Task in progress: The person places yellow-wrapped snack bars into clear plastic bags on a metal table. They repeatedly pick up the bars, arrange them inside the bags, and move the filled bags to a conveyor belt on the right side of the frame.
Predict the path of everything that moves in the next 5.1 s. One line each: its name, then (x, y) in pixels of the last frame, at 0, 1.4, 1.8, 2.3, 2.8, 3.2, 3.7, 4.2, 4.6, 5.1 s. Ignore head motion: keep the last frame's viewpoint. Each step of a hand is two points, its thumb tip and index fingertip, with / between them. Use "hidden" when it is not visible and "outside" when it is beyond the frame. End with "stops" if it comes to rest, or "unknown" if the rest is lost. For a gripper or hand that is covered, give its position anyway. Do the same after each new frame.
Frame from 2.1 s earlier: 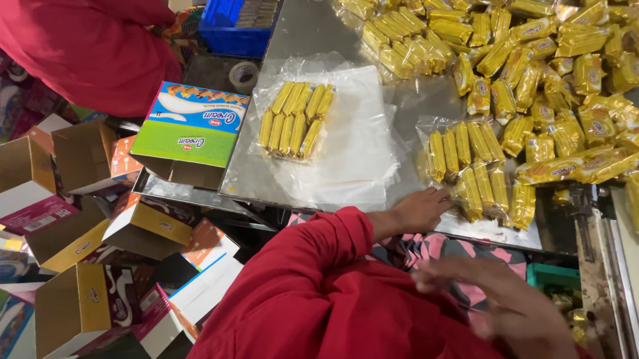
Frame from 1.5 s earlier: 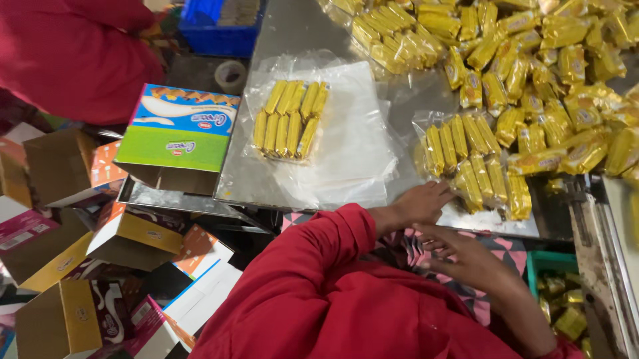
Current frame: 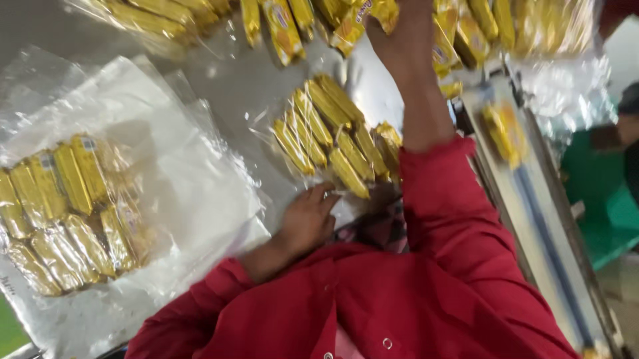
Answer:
clear plastic bag of yellow bars: (327, 135) (310, 130) (282, 134) (235, 96) (150, 31) stops
clear plastic bag: hidden hidden hidden (195, 216) (248, 152) (293, 128) (264, 131) (274, 122) (273, 132) (279, 133)
long strip of joined yellow packets: (423, 167) (423, 167) (423, 167) (423, 167) (415, 140) (485, 189) hidden hidden hidden hidden
bunch of yellow snack bars: hidden (341, 200) (298, 164) hidden hidden hidden hidden hidden hidden hidden
bunch of yellow snack bars: hidden hidden hidden hidden hidden hidden (486, 148) (494, 144) (569, 228) (536, 202)
left hand: (329, 218)/(337, 196) (316, 201)/(323, 172) (318, 209)/(336, 186) (190, 233)/(180, 227) (265, 199)/(261, 192) (305, 179)/(301, 175) (300, 185)/(282, 179) (295, 179)/(293, 180) (297, 181)/(280, 182) (305, 188)/(288, 190)

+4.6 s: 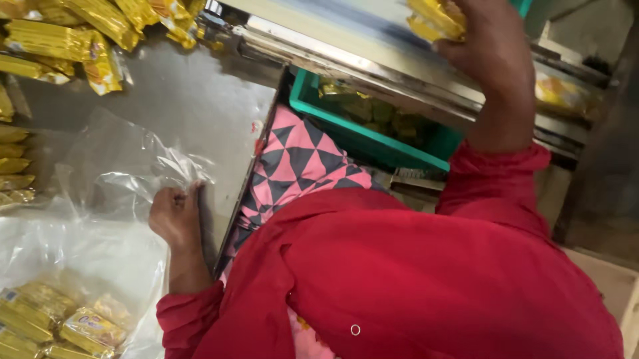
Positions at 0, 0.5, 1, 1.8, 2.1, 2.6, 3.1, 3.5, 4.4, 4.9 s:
clear plastic bag: (130, 170) (134, 166) (133, 172) (140, 196) (125, 198) (118, 156) (152, 153) (161, 161) (151, 163) (142, 174)
bunch of yellow snack bars: (435, 18) (385, 21) (340, 24) (146, 180) (143, 199) (95, 204) stops
left hand: (197, 184)/(183, 197) (208, 184)/(194, 198) (210, 184)/(192, 196) (139, 208)/(129, 197) (179, 192)/(165, 180) (164, 205)/(158, 192) (190, 186)/(169, 165) (190, 204)/(188, 193) (192, 199)/(180, 172) (189, 206)/(172, 187)

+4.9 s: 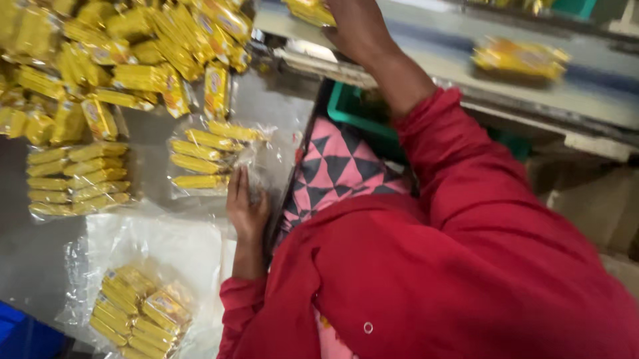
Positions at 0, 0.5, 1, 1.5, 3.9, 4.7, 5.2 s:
clear plastic bag: (220, 157) (225, 152) (220, 155) (227, 147) (97, 132) stops
clear plastic bag: hidden hidden hidden hidden (179, 168) (191, 174) (191, 156)
bunch of yellow snack bars: hidden (273, 48) (247, 130) (248, 132) hidden hidden hidden
left hand: (257, 186)/(243, 168) (258, 183)/(234, 158) (281, 174)/(277, 154) (279, 180)/(255, 155) (251, 174)/(230, 170) (248, 172)/(244, 172) (240, 174)/(236, 173)

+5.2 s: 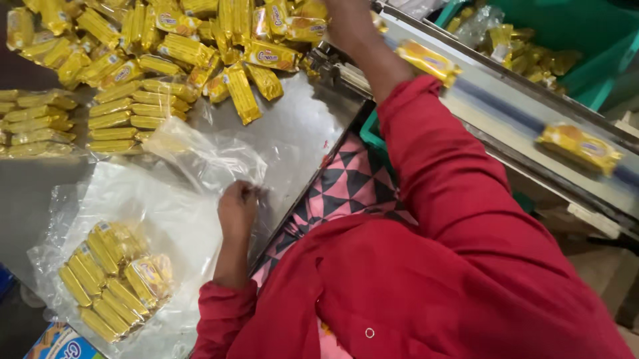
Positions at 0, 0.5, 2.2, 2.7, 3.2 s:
clear plastic bag: (210, 160) (221, 142) (233, 135) (225, 143) (241, 134)
bunch of yellow snack bars: hidden (351, 26) (244, 138) (234, 145) (234, 145)
bunch of yellow snack bars: hidden hidden hidden (373, 56) (307, 159)
left hand: (252, 187)/(248, 185) (248, 181)/(248, 176) (276, 178)/(268, 159) (267, 167)/(254, 156) (266, 183)/(257, 155)

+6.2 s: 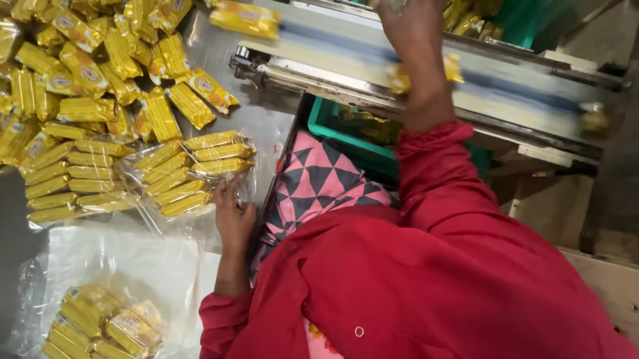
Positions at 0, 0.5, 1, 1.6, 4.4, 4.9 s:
clear plastic bag: (188, 175) (190, 176) (187, 159) (175, 178) (72, 188) (72, 188)
clear plastic bag: hidden hidden hidden hidden (193, 190) (196, 203)
bunch of yellow snack bars: hidden (354, 32) (252, 163) (222, 184) hidden hidden
left hand: (249, 204)/(237, 177) (246, 206)/(238, 183) (257, 193)/(237, 165) (251, 201)/(242, 184) (239, 199)/(229, 205) (187, 214)/(177, 201)

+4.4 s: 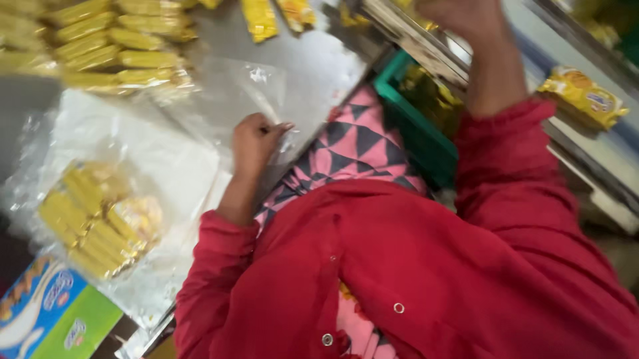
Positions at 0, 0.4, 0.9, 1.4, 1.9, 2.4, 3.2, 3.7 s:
clear plastic bag: (240, 100) (236, 115) (230, 99) (251, 59) (238, 61) (245, 71) (252, 77) (249, 77)
bunch of yellow snack bars: hidden (245, 89) (225, 117) (269, 67) (276, 70) stops
bunch of yellow snack bars: hidden hidden hidden hidden hidden hidden (523, 20) (492, 4)
left hand: (283, 127)/(270, 130) (225, 123)/(218, 105) (261, 118)/(246, 87) (289, 123)/(283, 97) (282, 113)/(273, 86) (268, 120)/(268, 108) (283, 123)/(282, 90) (276, 117)/(268, 86)

